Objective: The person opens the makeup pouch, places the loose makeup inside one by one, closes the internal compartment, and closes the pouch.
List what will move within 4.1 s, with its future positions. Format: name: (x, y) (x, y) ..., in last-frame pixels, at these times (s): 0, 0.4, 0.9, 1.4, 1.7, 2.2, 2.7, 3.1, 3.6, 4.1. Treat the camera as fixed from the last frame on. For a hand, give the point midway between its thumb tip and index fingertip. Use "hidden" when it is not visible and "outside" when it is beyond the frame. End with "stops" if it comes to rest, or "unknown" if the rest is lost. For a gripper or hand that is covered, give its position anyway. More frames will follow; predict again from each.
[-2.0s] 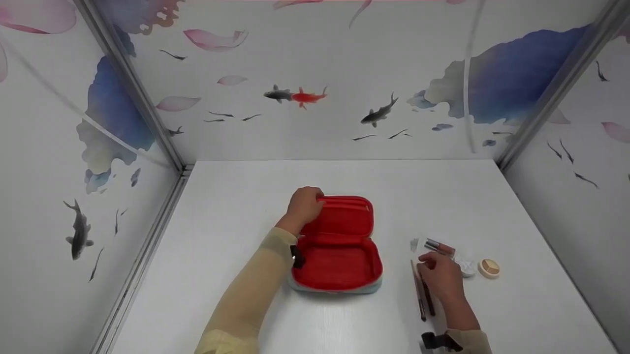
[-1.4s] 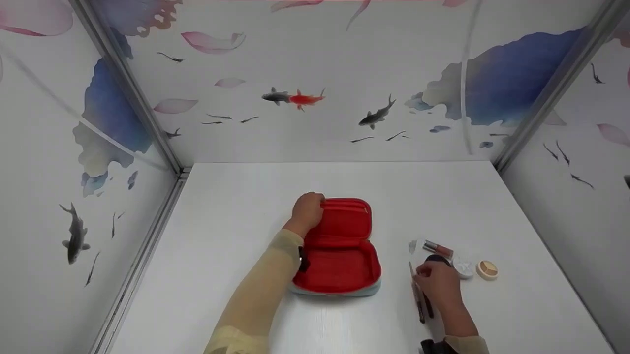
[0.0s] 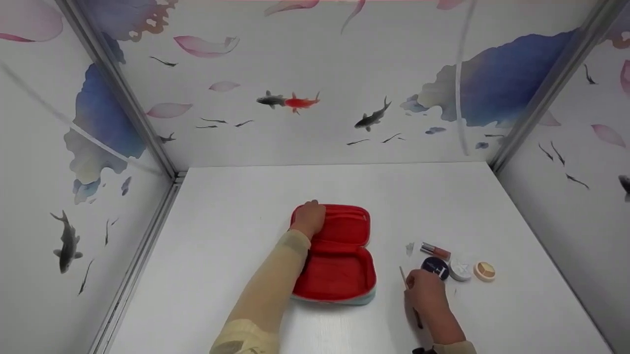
thin pink-handled makeup brush: (408, 290) (408, 291) (409, 287) (410, 273) (402, 262) (391, 246) (383, 231) (375, 212) (357, 207) (350, 210)
left hand: (326, 217) (327, 217) (325, 219) (328, 222) (327, 217) (330, 224) (331, 225) (333, 228) (333, 234) (336, 234)
right hand: (411, 288) (409, 289) (410, 284) (412, 266) (405, 255) (396, 240) (388, 226) (380, 211) (362, 204) (355, 207)

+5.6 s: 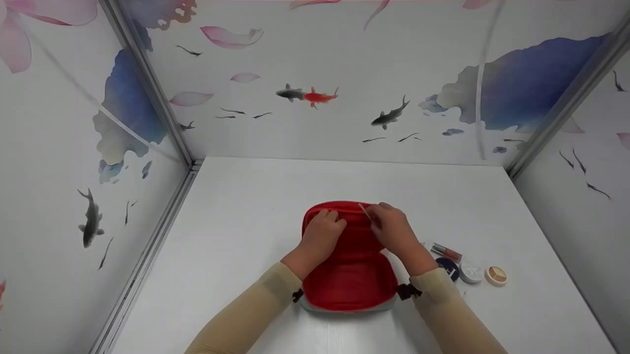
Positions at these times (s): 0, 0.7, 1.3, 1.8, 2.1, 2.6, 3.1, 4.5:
thin pink-handled makeup brush: (371, 219) (361, 227) (356, 232) stops
right hand: (372, 219) (366, 222) (369, 224) (389, 224) (405, 231) (425, 248) (439, 260) (433, 286)

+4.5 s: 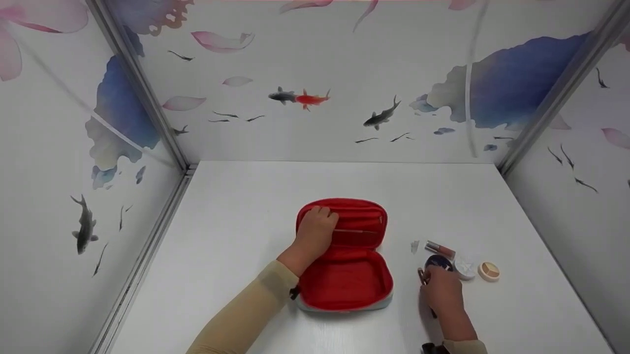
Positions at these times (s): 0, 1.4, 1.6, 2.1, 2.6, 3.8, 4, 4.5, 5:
dark brown makeup pencil: (427, 292) (412, 252) (409, 242) (397, 223) (379, 211) (359, 215) (357, 217) (354, 226) (353, 234)
right hand: (428, 283) (414, 246) (411, 235) (402, 217) (386, 206) (359, 216) stops

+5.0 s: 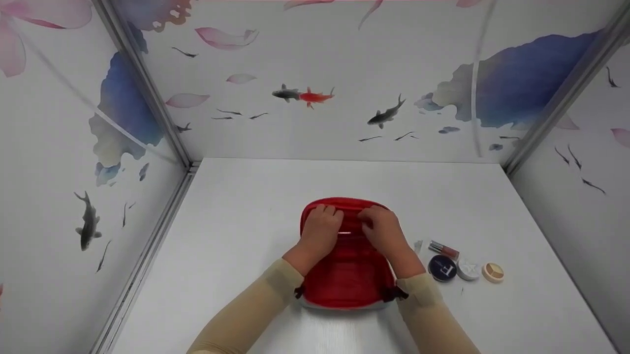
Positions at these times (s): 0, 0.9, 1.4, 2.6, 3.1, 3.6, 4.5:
left hand: (344, 219) (346, 215) (346, 211) (341, 211) (327, 226) (315, 248) (314, 254)
right hand: (363, 220) (377, 224) (393, 230) (437, 239) (440, 241) (437, 241) (432, 241)

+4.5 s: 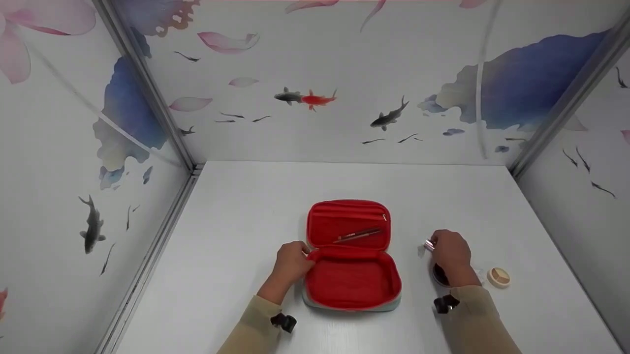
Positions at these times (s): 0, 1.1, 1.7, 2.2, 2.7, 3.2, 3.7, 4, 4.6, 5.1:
lip gloss tube with silver cap: (437, 248) (413, 244) (383, 252) (358, 265) (348, 275) (334, 286) (330, 288) (330, 289) stops
right hand: (436, 245) (412, 245) (381, 252) (357, 265) (345, 276) (330, 285) (326, 286) (328, 289) (329, 291) (353, 271)

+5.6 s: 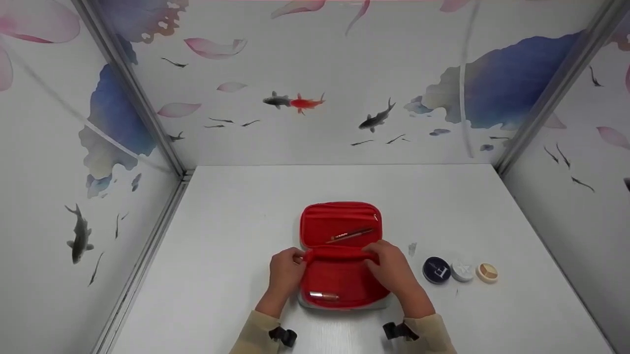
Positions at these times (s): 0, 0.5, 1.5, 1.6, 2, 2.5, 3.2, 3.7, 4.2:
round navy compact: (436, 270) (436, 270) (435, 269) (434, 269) (434, 269) (432, 268) (426, 266) (417, 262) (402, 260)
right hand: (368, 256) (397, 247) (426, 255) (426, 256) (426, 260) (427, 265) (420, 263) (411, 258) (396, 255)

